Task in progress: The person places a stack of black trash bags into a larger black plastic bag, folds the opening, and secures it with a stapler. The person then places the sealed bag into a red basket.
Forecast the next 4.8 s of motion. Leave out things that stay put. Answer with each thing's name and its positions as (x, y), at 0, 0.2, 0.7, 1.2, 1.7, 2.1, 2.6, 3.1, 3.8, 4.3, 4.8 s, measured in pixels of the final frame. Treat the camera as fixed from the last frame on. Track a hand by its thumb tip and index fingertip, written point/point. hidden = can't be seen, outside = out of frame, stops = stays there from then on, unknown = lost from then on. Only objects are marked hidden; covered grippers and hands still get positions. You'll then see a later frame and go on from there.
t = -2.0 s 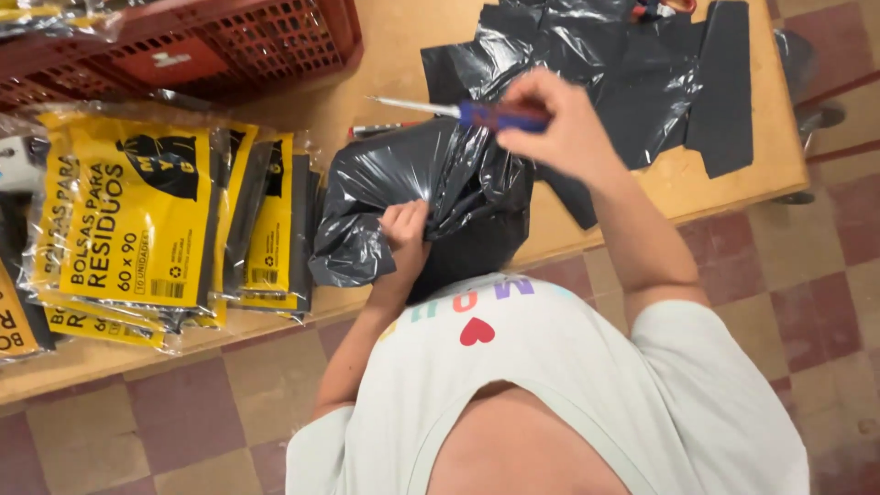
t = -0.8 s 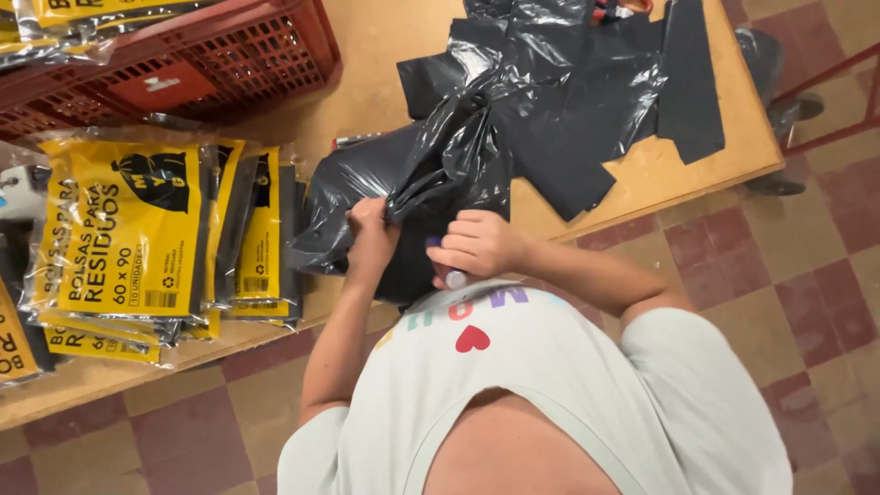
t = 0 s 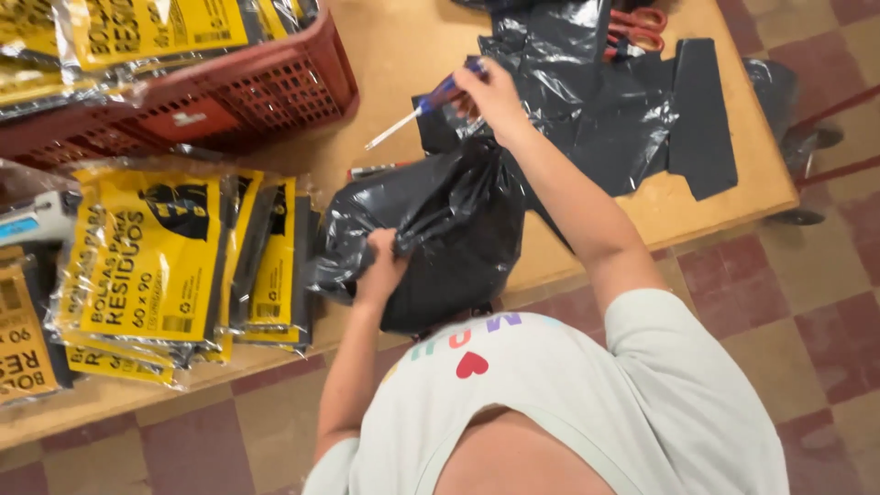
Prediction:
blue-handled screwdriver: (428, 103) (402, 120) (384, 129) (386, 137) stops
left hand: (405, 250)/(396, 236) (406, 250)/(404, 242) (408, 251)/(408, 242) (407, 249)/(414, 236) (410, 253)/(413, 243) (413, 252)/(418, 240) (402, 251)/(405, 244) stops
right hand: (454, 78)/(458, 83) (420, 89)/(421, 105) (395, 113)/(411, 103) (503, 220)/(490, 206) (437, 265)/(418, 215) (428, 233)/(433, 234) (430, 232)/(434, 230) (432, 233)/(433, 228) (428, 233)/(434, 227) stops

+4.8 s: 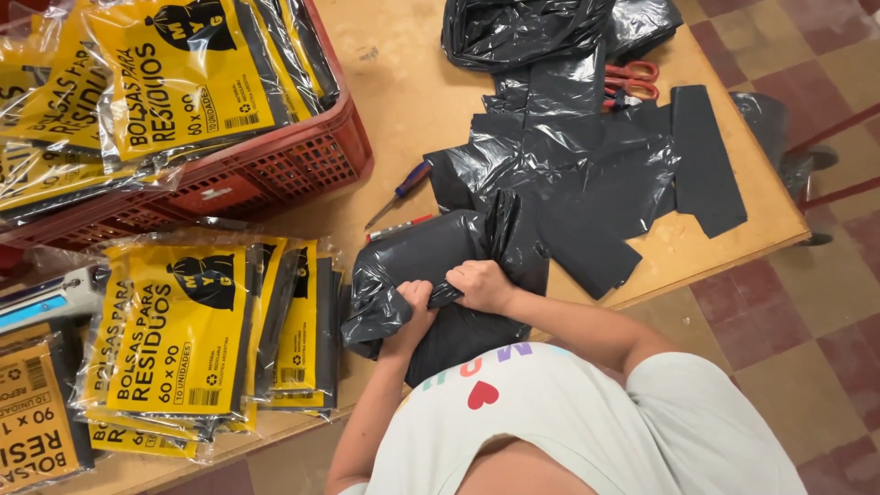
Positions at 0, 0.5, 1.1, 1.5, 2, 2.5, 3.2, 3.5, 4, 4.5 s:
filled black plastic bag: (444, 289) (446, 289) (436, 293) (442, 295) (446, 299) (442, 298) (441, 294) (438, 283) (429, 265) (428, 264)
left hand: (436, 298)/(427, 300) (436, 298)/(428, 299) (402, 300)/(399, 285) (431, 295)/(426, 302) (440, 315)/(435, 290) (435, 303)/(429, 303) (423, 309)/(412, 316) (423, 309)/(412, 317) (420, 302)/(411, 316) (419, 299)/(414, 312)
right hand: (442, 290)/(454, 282) (441, 290)/(452, 280) (445, 292)/(451, 280) (448, 292)/(450, 279) (446, 287)/(455, 283) (461, 301)/(456, 286) (456, 290)/(472, 283) (456, 289)/(475, 283) (458, 282)/(473, 281) (458, 279)/(474, 279)

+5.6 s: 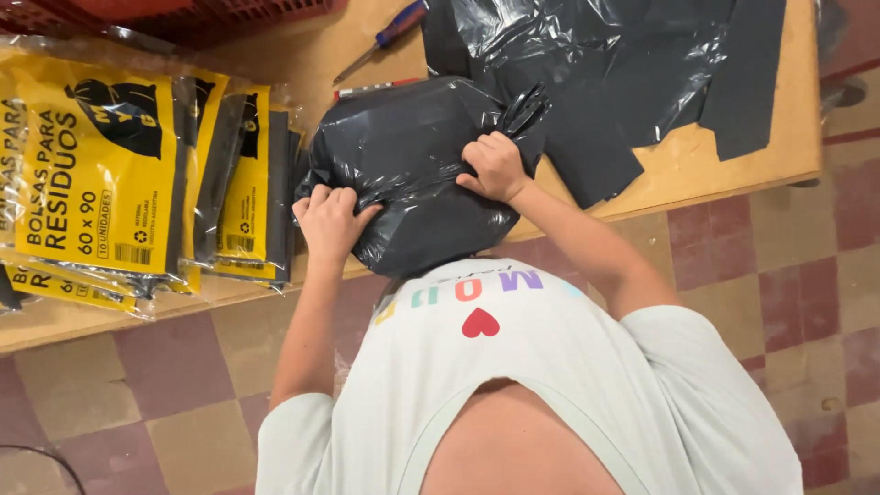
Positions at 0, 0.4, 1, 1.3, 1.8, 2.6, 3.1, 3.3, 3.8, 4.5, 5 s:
filled black plastic bag: (417, 176) (416, 172) (426, 183) (417, 181) (449, 207) (413, 183) (398, 171) stops
left hand: (383, 206)/(352, 203) (376, 197)/(311, 184) (380, 197)/(344, 212) (370, 215)/(350, 226) (492, 235)/(472, 254) (448, 184)/(440, 211) (370, 173)/(359, 174) (374, 131)/(369, 132) (399, 158)/(403, 134) (386, 163)/(398, 159) (397, 169)/(404, 158)
right hand: (455, 185)/(471, 160) (454, 168)/(493, 116) (468, 190)/(510, 210) (483, 157)/(497, 186) (379, 150)/(421, 169) (382, 177)/(389, 186) (398, 164)/(406, 167) (400, 165)/(402, 166) (399, 151)/(413, 159) (407, 184)/(409, 160) (407, 179)/(412, 160)

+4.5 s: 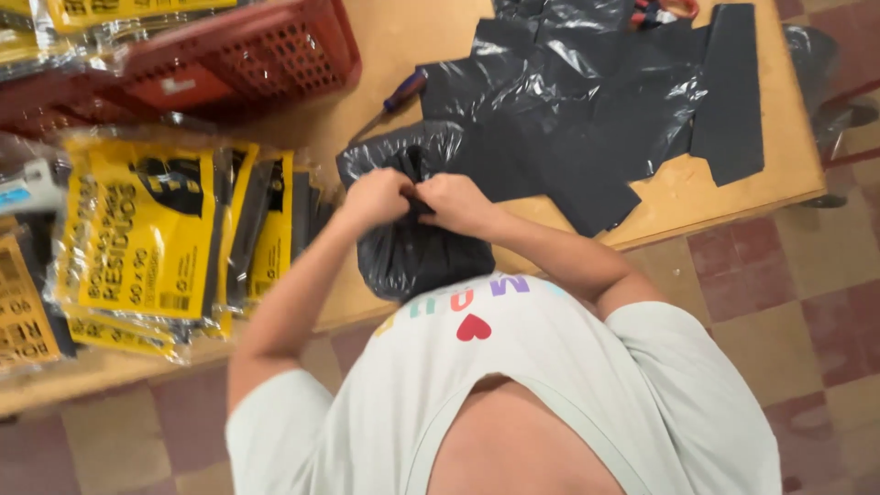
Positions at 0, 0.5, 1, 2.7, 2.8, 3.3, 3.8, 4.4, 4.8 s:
left hand: (402, 201)/(412, 197) (412, 204)/(417, 195) (406, 206)/(414, 196) (403, 231)/(373, 238) (414, 214)/(404, 197) (395, 193)/(396, 189) (401, 213)/(394, 193) (358, 213)/(319, 231) (395, 218)/(396, 195)
right hand: (421, 218)/(422, 196) (421, 214)/(425, 196) (427, 206)/(426, 193) (516, 127)/(519, 119) (547, 118)/(544, 105) (458, 179)/(458, 156) (423, 191)/(424, 183) (426, 180)/(442, 186) (423, 183)/(432, 174)

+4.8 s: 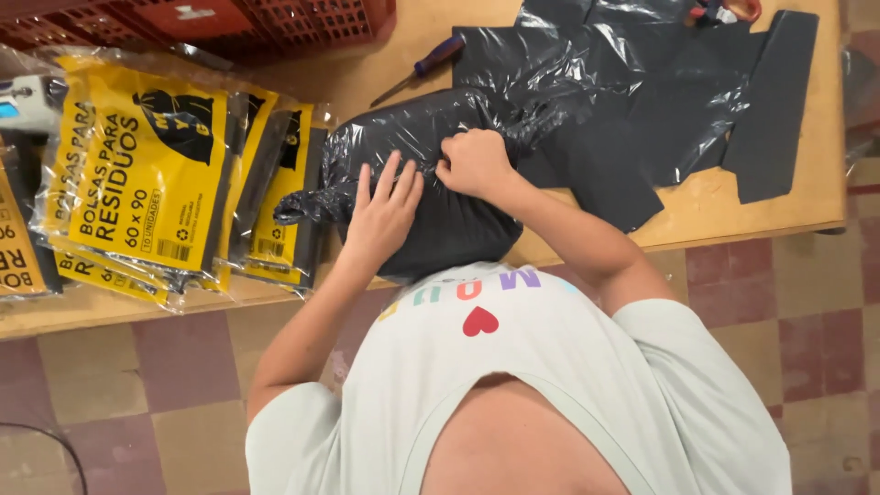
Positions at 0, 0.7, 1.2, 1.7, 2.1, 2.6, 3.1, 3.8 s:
filled black plastic bag: (426, 183) (426, 182) (426, 184) (427, 184) (425, 179) (429, 176) (436, 199) (415, 213)
left hand: (412, 197)/(418, 174) (396, 189)/(381, 189) (395, 183)/(379, 189) (398, 188)/(387, 195) (402, 187)/(387, 190) (390, 184)/(352, 185) (404, 200)/(364, 217) (414, 268)/(391, 288)
right hand: (445, 163)/(455, 155) (458, 157)/(473, 163) (454, 157)/(468, 158) (455, 159)/(470, 166) (454, 160)/(476, 163) (460, 152)/(498, 119) (467, 202)/(485, 199) (463, 160)/(489, 181)

